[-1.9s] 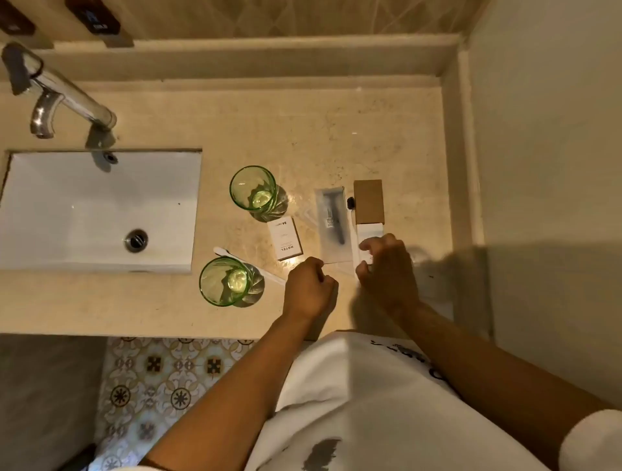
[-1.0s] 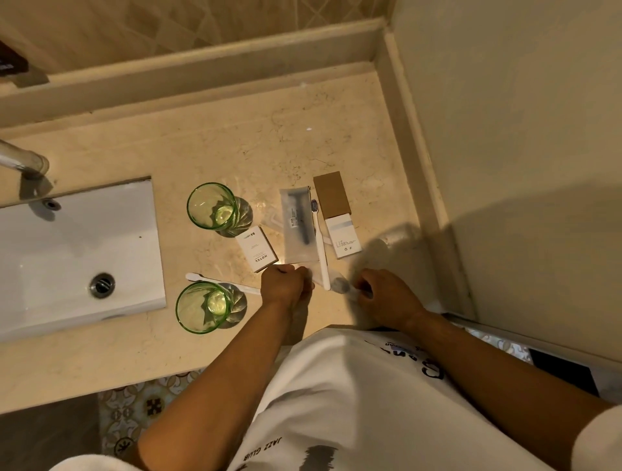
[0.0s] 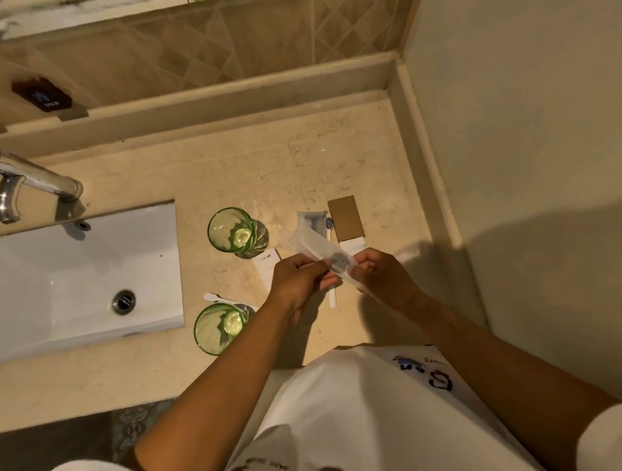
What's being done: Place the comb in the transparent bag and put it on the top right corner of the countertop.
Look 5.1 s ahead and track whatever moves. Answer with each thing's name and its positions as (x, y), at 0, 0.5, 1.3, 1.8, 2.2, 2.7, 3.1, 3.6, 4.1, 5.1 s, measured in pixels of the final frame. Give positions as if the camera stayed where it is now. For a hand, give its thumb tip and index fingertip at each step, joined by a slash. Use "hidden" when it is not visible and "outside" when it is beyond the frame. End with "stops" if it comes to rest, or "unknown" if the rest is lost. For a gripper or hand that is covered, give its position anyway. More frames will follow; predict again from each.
comb in clear bag with round sticker: (335, 260) (358, 177) (383, 134) (384, 135) (387, 131) stops
comb in clear bag with round sticker: hidden hidden hidden hidden hidden hidden hidden hidden (324, 258) (298, 220)
brown cardboard box: (346, 218) (346, 218) (346, 218) (346, 218) (346, 218) (346, 218) (346, 218) (346, 218) (368, 211) (370, 210)
frosted toiletry bag with dark item: (312, 223) (312, 223) (312, 223) (312, 223) (312, 223) (312, 223) (312, 223) (312, 223) (341, 270) (338, 256)
white toothbrush with black bristles: (331, 272) (331, 272) (331, 272) (331, 272) (331, 272) (331, 272) (331, 272) (331, 272) (355, 295) (353, 279)
left hand: (330, 264)/(328, 263) (347, 167)/(344, 165) (369, 117)/(372, 123) (376, 143)/(382, 124) (382, 145)/(385, 116) (387, 143)/(388, 113) (330, 153)/(330, 150) (285, 237)/(291, 223) (297, 251)/(296, 234) (266, 174)/(280, 164)
right hand: (352, 265)/(354, 268) (375, 214)/(375, 221) (390, 169)/(391, 171) (368, 184)/(378, 163) (368, 180)/(386, 154) (365, 179)/(385, 151) (363, 204)/(359, 192) (309, 244)/(300, 221) (327, 253)/(332, 242) (311, 229)/(315, 226)

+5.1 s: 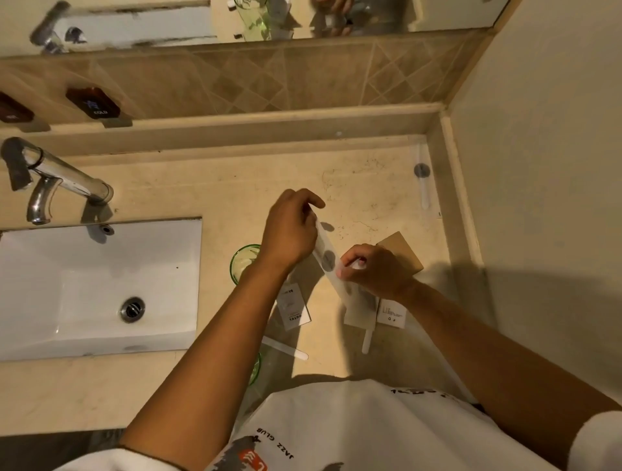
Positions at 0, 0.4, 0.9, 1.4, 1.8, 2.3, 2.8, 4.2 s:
comb in clear bag with round sticker: (329, 261) (335, 225) (379, 235) (386, 223) (368, 209) (391, 185) (395, 182) (396, 180)
left hand: (305, 213)/(320, 205) (288, 190)/(295, 179) (364, 254)/(368, 237) (384, 236)/(382, 234) (347, 194)/(340, 192) (389, 172)/(379, 166) (392, 162)/(384, 149) (402, 174)/(397, 151)
right hand: (340, 271)/(344, 267) (370, 241)/(367, 230) (388, 195)/(379, 191) (390, 187)/(389, 183) (406, 205)/(410, 192) (395, 205)/(402, 202) (389, 208)/(408, 194) (387, 214)/(398, 190)

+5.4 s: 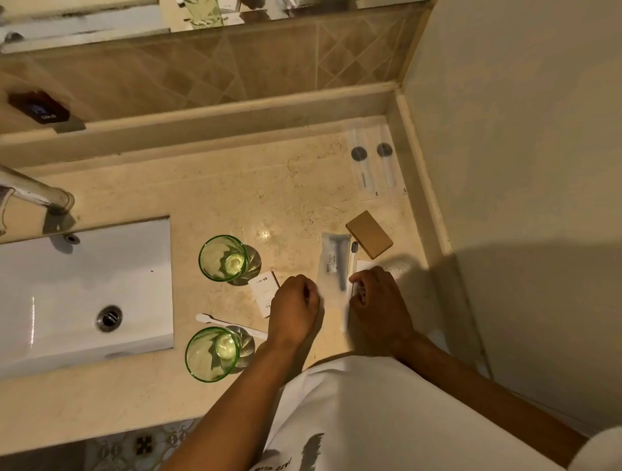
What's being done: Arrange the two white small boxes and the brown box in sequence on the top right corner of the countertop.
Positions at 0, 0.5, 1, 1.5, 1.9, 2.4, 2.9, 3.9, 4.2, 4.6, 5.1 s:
small white box with grey stripe: (365, 269) (366, 278) (364, 279) (321, 242) (325, 178) (330, 135) stops
small white HOTEL box: (265, 293) (265, 293) (265, 293) (265, 293) hidden hidden hidden (263, 285) (265, 293) (280, 286) (304, 226)
white toothbrush with black bristles: (351, 278) (350, 286) (350, 285) (353, 301) stops
left hand: (311, 287)/(314, 291) (309, 307)/(312, 311) (299, 310)/(302, 308) (312, 243)/(315, 249) (313, 182)/(326, 176) (322, 140)/(327, 146) (325, 142)/(325, 131) (285, 301)/(282, 285) (284, 315)/(268, 298) (281, 305)/(275, 289) (293, 230)/(296, 222)
right hand: (356, 295)/(353, 283) (356, 288)/(369, 274) (345, 302)/(368, 273) (316, 264)/(329, 228) (327, 192)/(333, 167) (338, 150)/(337, 129) (334, 149)/(337, 129) (298, 282)/(284, 265) (292, 308)/(273, 282) (297, 295)/(287, 279) (306, 238)/(312, 214)

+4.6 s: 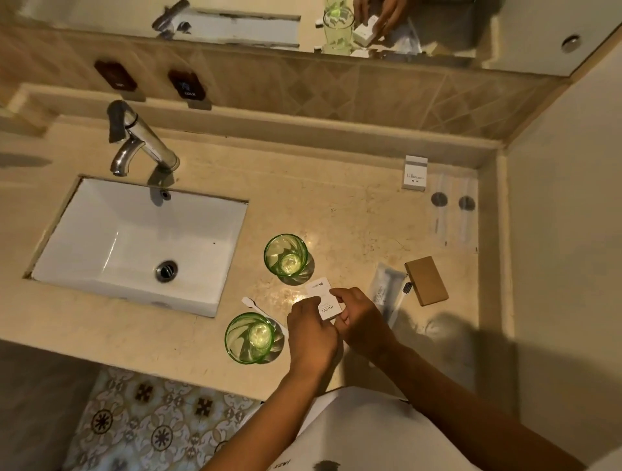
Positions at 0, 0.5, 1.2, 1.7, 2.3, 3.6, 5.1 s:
small white HOTEL box: (324, 298) (366, 248) (374, 199) (375, 181) (382, 178) (393, 167) (394, 174)
left hand: (324, 317)/(320, 300) (357, 251)/(361, 245) (367, 208)/(363, 193) (368, 183)/(369, 185) (378, 192)/(382, 174) (388, 183)/(391, 165) (420, 283)/(418, 273)
right hand: (341, 313)/(334, 294) (365, 263)/(377, 243) (386, 209)/(381, 183) (383, 208)/(385, 190) (410, 189)/(414, 172) (409, 186)/(415, 172) (421, 304)/(444, 282)

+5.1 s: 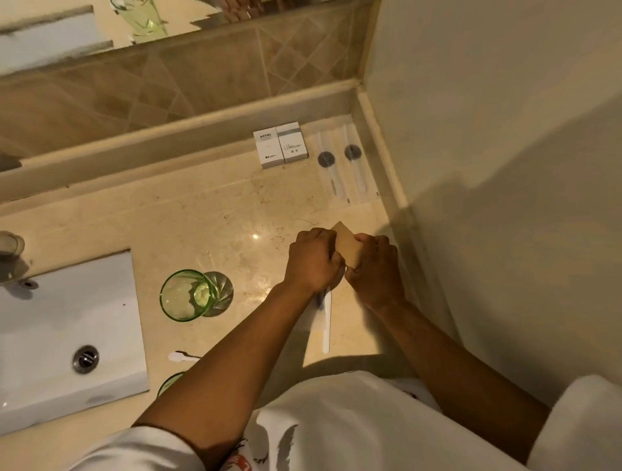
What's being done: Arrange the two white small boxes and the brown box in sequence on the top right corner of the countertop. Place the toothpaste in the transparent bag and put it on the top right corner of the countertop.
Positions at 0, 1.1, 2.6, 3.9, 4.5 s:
brown cardboard box: (348, 245) (279, 138) stops
frosted toiletry bag with dark item: (312, 285) (312, 285) (312, 285) (301, 286) (290, 299)
left hand: (335, 256)/(332, 244) (260, 144)/(257, 133) (272, 214)/(270, 205) (294, 315)/(297, 307) (277, 312)/(281, 315)
right hand: (348, 272)/(359, 240) (290, 147)/(292, 119) (317, 202)/(317, 179) (307, 311)/(303, 300) (290, 310)/(292, 305)

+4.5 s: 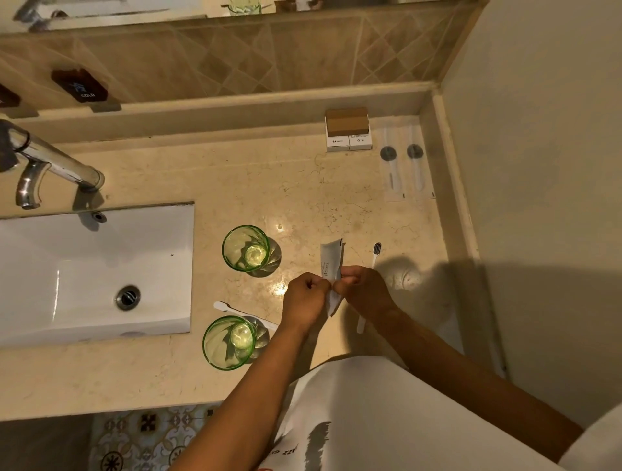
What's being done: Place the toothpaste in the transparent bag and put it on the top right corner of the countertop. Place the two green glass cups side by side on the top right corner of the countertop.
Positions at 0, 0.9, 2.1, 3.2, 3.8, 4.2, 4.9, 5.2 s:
frosted toiletry bag with dark item: (332, 276) (327, 246) (300, 172) (304, 155) (301, 149) (299, 147) stops
left hand: (323, 282)/(325, 287) (326, 235)/(317, 229) (295, 165)/(284, 161) (292, 157)/(296, 144) (291, 153)/(293, 140) (289, 155)/(291, 136) (210, 227)/(218, 229) (209, 275)/(217, 250)
right hand: (335, 284)/(335, 281) (331, 253)/(329, 253) (306, 176)/(314, 179) (309, 162)/(309, 149) (309, 161)/(309, 144) (306, 157)/(311, 145) (283, 266)/(277, 236) (258, 272)/(252, 242)

